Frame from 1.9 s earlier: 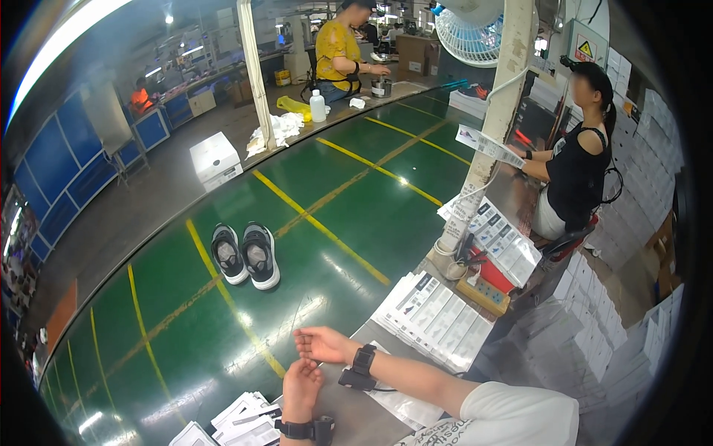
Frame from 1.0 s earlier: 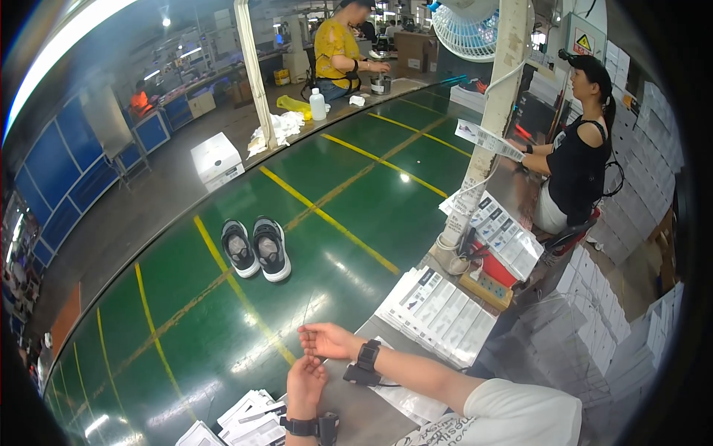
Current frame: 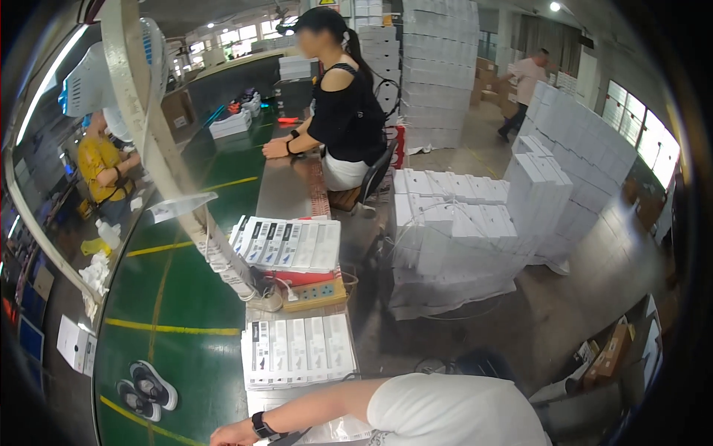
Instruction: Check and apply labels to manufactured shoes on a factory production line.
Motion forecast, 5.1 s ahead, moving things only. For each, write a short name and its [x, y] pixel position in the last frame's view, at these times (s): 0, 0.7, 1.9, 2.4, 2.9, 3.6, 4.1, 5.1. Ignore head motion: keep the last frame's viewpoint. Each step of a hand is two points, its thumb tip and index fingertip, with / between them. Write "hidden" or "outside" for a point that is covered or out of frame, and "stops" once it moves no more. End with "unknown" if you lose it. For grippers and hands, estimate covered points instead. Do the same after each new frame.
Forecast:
pair of black and grey sneakers with white soles: [146, 391] [146, 391] [146, 391] [146, 391] [140, 365] outside outside outside
left hand: outside outside outside [178, 382]/[147, 371] [171, 372]/[159, 380] outside outside outside
right hand: outside [163, 343]/[158, 344] [242, 355]/[237, 364] [246, 356]/[242, 364] stops

